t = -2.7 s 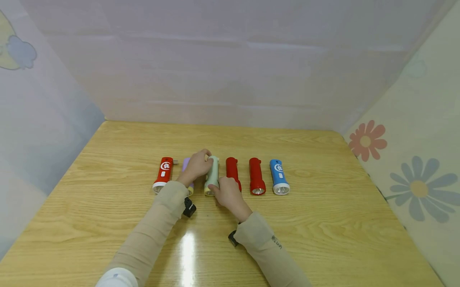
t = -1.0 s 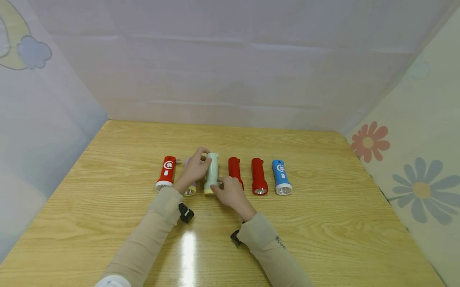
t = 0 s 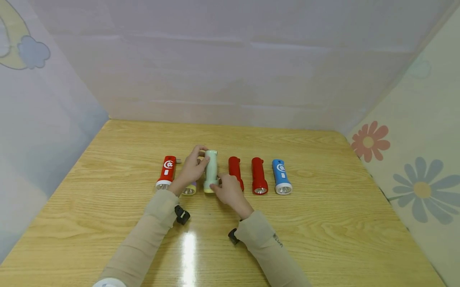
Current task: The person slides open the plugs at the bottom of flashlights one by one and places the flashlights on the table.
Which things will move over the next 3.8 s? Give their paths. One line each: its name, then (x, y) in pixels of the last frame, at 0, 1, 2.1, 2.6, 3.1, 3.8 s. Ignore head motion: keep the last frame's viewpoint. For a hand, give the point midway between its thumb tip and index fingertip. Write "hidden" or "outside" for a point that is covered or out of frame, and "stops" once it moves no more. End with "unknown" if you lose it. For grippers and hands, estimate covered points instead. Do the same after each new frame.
left hand: (213, 153) (210, 154) (212, 158) (212, 159) stops

